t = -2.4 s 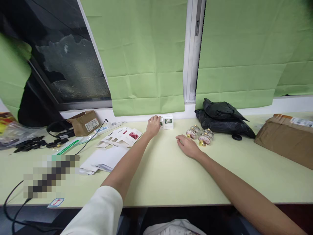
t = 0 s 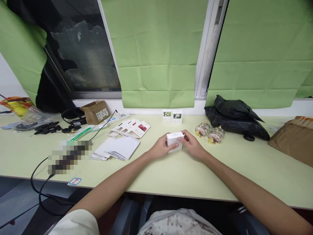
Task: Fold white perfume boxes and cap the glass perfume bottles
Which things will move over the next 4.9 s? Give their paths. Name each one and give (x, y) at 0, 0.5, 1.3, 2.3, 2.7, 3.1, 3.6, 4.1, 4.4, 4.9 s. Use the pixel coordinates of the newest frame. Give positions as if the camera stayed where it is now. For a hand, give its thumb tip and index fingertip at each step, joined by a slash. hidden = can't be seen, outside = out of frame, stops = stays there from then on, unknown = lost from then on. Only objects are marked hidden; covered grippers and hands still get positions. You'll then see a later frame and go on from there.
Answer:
left hand: (178, 144)/(176, 139) (178, 145)/(175, 141) (180, 150)/(177, 141) (181, 156)/(180, 140) (180, 154)/(182, 138) (177, 152)/(179, 139) (177, 150)/(178, 137) (178, 150)/(179, 138) (177, 147)/(178, 133) (176, 145)/(177, 142)
right hand: (179, 138)/(179, 138) (180, 138)/(180, 138) (180, 139)/(180, 137) (179, 146)/(177, 140) (182, 141)/(178, 138) (182, 140)/(180, 136) (184, 141)/(178, 139) stops

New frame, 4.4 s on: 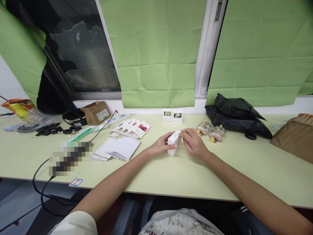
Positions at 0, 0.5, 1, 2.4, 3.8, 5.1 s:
left hand: (177, 147)/(178, 133) (177, 145)/(178, 142) (178, 145)/(177, 140) (175, 141)/(174, 131) (176, 142)/(173, 134) (179, 143)/(173, 134)
right hand: (185, 139)/(178, 138) (186, 140)/(176, 137) (184, 141)/(174, 134) (184, 136)/(178, 130) (188, 129)/(185, 130) (187, 131)/(183, 130)

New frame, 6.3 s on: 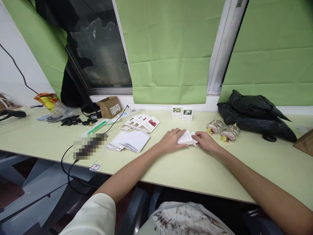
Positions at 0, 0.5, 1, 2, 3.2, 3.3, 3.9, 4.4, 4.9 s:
white perfume box with green flower picture: (183, 138) (175, 137) (166, 127) (174, 126) (178, 127) (178, 127) (180, 128) (182, 128) (178, 126)
left hand: (189, 147)/(187, 131) (180, 145)/(180, 131) (171, 133)/(168, 122) (173, 120)/(175, 119) (184, 131)/(182, 127) (184, 132)/(182, 126) (185, 134)/(182, 127) (185, 134)/(181, 124) (182, 130)/(181, 124)
right hand: (191, 136)/(196, 141) (197, 136)/(199, 140) (203, 134)/(203, 139) (187, 136)/(185, 140) (190, 133)/(187, 133) (190, 134)/(188, 133) (191, 136)/(188, 134) (192, 140)/(188, 135) (191, 141)/(187, 132)

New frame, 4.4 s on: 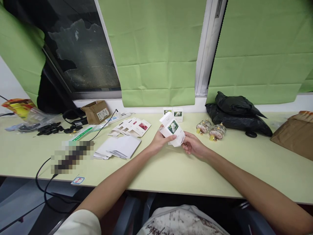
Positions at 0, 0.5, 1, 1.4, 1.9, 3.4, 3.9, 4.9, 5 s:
white perfume box with green flower picture: (173, 131) (168, 129) (165, 126) (164, 127) (163, 126) (168, 124) (168, 125) (163, 123) (157, 124)
left hand: (175, 136)/(171, 126) (172, 132)/(172, 126) (168, 127)/(168, 123) (166, 126)/(165, 123) (162, 124)/(161, 122) (165, 124)/(167, 124) (164, 123)/(167, 124) (162, 119)/(160, 118) (158, 120)/(153, 117)
right hand: (182, 142)/(178, 137) (182, 143)/(178, 134) (181, 136)/(176, 136) (181, 136)/(175, 136) (179, 141)/(172, 135) (180, 137)/(181, 140) (183, 135)/(179, 135) (181, 137)/(180, 139) (181, 137)/(181, 139)

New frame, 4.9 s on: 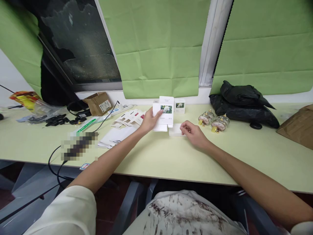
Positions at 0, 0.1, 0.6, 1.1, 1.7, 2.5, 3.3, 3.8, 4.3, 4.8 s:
white perfume box with green flower picture: (164, 114) (158, 115) (146, 119) stops
plain white inner carton: (176, 131) (176, 131) (176, 131) (178, 128) (180, 136) (175, 131) (167, 130) (166, 129) (168, 128) (170, 124)
round glass perfume bottle with silver top: hidden hidden hidden hidden (174, 129) (192, 125) stops
left hand: (163, 110)/(160, 109) (159, 111)/(154, 108) (148, 116)/(141, 112) (179, 134)/(177, 123) (174, 145)/(179, 138) (174, 138)/(175, 125) (164, 124)/(167, 123) (164, 124)/(164, 118) (165, 125)/(163, 118) (167, 126)/(167, 120)
right hand: (181, 128)/(181, 130) (182, 128)/(181, 130) (187, 125)/(185, 124) (190, 127)/(187, 125) (185, 131)/(182, 129) (194, 118)/(190, 115) (181, 129)/(178, 125) (177, 135)/(176, 135) (180, 129)/(181, 130) (185, 125)/(181, 125)

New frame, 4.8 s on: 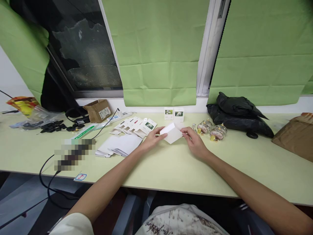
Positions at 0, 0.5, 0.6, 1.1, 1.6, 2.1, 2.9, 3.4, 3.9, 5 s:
plain white inner carton: (171, 133) (176, 133) (176, 133) (175, 138) (156, 141) (135, 145) stops
round glass perfume bottle with silver top: (194, 130) (194, 130) (194, 130) (194, 130) (194, 130) (194, 130) (187, 135) (177, 142) stops
left hand: (167, 135)/(167, 129) (171, 140)/(170, 138) (175, 146)/(175, 140) (169, 136)/(172, 138) (153, 138)/(151, 133) (132, 141)/(129, 135) (178, 143)/(175, 133) (180, 145)/(178, 142) (181, 145)/(176, 143) (181, 145)/(179, 142)
right hand: (185, 134)/(181, 134) (178, 138)/(175, 137) (180, 136)/(176, 136) (179, 138)/(176, 135) (177, 141)/(175, 141) (176, 142)/(175, 143) (187, 131)/(186, 127) (179, 138)/(178, 135) (179, 138)/(178, 136) (185, 136)/(182, 134)

